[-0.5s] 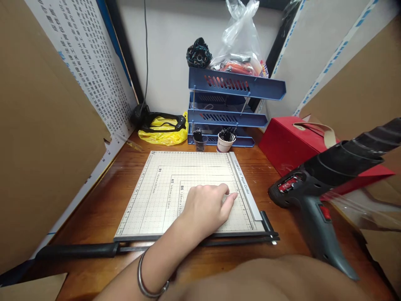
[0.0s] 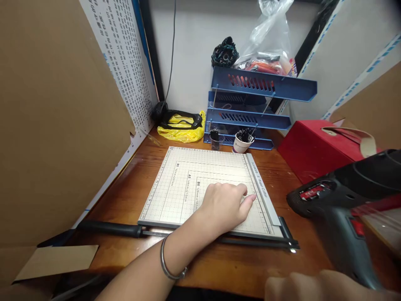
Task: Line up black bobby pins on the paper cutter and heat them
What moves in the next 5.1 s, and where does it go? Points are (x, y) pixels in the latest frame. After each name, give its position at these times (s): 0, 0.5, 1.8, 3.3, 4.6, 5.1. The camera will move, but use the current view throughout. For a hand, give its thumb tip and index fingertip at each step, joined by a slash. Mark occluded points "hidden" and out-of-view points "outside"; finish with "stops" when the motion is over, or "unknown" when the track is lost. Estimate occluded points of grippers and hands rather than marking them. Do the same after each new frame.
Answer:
clear plastic cup of black bobby pins: (215, 140) (215, 140) (214, 136) (217, 173) (219, 174) (220, 177)

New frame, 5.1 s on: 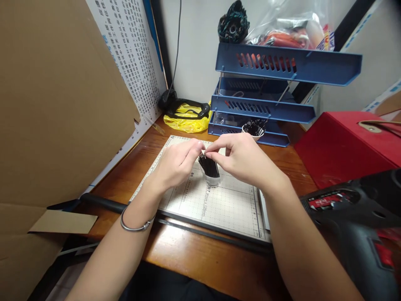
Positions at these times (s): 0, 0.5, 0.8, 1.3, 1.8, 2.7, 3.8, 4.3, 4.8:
clear plastic cup of black bobby pins: (211, 170) (211, 169) (211, 169) (212, 169) (211, 167) (203, 150) (203, 154) (203, 150) (206, 151)
left hand: (202, 143)/(205, 152) (203, 145)/(197, 164) (206, 147)/(197, 166) (216, 157)/(214, 157) (224, 190)/(214, 160) (223, 169)/(201, 133) (207, 159)/(205, 132) (208, 160)/(205, 132) (207, 160)/(208, 134)
right hand: (210, 153)/(205, 158) (207, 153)/(203, 151) (208, 153)/(209, 155) (220, 146)/(213, 147) (218, 156)/(215, 159) (218, 144)/(210, 140) (197, 162)/(196, 160) (210, 162)/(206, 162) (209, 159)/(223, 165)

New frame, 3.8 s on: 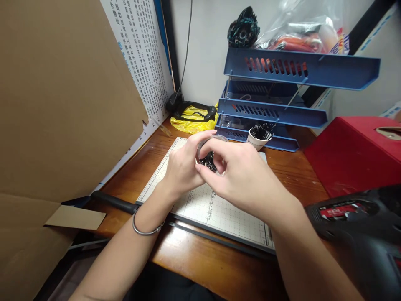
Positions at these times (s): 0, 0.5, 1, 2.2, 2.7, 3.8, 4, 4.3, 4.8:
left hand: (214, 162)/(213, 135) (215, 163)/(213, 135) (214, 163)/(216, 137) (213, 163)/(216, 138) (215, 168)/(221, 142) (213, 165)/(216, 141) (212, 165)/(216, 141) stops
right hand: (204, 164)/(203, 163) (217, 165)/(213, 165) (217, 162)/(231, 169) (226, 154)/(228, 165) (229, 161)/(234, 173) (229, 144)/(222, 148) (226, 143)/(221, 148) (220, 140)/(219, 144) (218, 142)/(213, 144)

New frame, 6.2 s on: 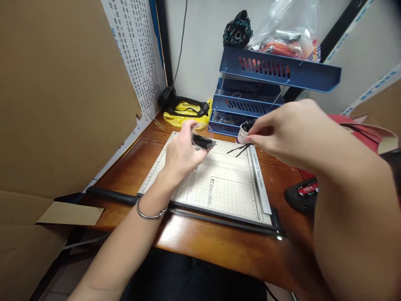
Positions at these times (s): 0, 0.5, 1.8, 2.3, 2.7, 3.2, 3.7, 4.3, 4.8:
clear plastic cup of black bobby pins: (202, 140) (201, 139) (216, 149) (218, 151) (216, 151) (217, 150) (217, 154) (218, 154) (216, 151)
small bunch of black bobby pins: (239, 149) (240, 171) stops
left hand: (209, 145)/(197, 125) (206, 145)/(198, 124) (220, 159)/(219, 133) (221, 164)/(223, 135) (221, 162)/(221, 134) (223, 163)/(223, 136) (216, 163)/(224, 137) (213, 162)/(223, 137) (216, 159)/(220, 136)

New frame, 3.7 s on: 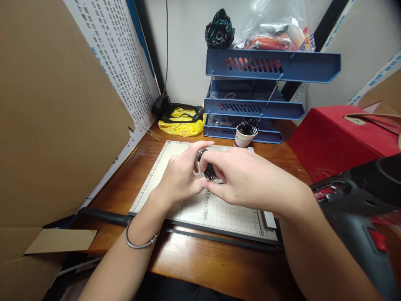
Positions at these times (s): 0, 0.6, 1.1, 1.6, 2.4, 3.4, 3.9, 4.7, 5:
clear plastic cup of black bobby pins: (207, 165) (209, 165) (207, 161) (204, 159) (198, 154) (198, 155) (198, 154) (204, 136) (214, 134)
single black bobby pin: hidden hidden hidden hidden (238, 138) (234, 165) (232, 172) (237, 173) (237, 173)
left hand: (209, 174)/(213, 146) (205, 174)/(212, 146) (209, 170)/(209, 145) (210, 166)/(203, 141) (203, 160)/(194, 138) (206, 160)/(193, 139) (206, 161)/(193, 139) (209, 134)/(198, 122) (220, 132)/(209, 125)
right hand: (211, 180)/(207, 176) (212, 174)/(212, 173) (212, 160)/(211, 141) (206, 153)/(198, 156) (245, 133)/(243, 134) unknown

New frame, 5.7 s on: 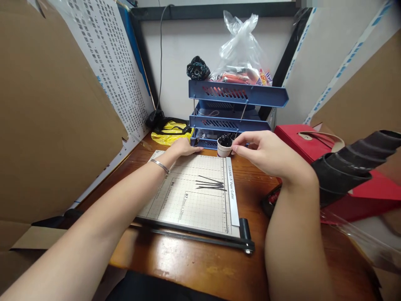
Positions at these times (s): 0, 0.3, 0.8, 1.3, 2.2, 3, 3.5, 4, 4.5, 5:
small bunch of black bobby pins: (211, 184) (211, 184) (211, 184) (211, 184) (217, 185) (220, 187) (222, 188) (220, 187) (223, 190) (224, 189)
left hand: (205, 148)/(191, 147) (202, 147)/(191, 142) (206, 145)/(195, 144) (208, 148)/(196, 142) (218, 191)/(219, 185) unknown
right hand: (234, 149)/(231, 153) (235, 147)/(232, 152) (226, 149)/(226, 154) (222, 151)/(223, 157) (221, 156)/(221, 159) (222, 155)/(223, 159) (219, 155)/(220, 159) (220, 155)/(220, 158) (219, 155)/(220, 159) (216, 161)/(214, 164)

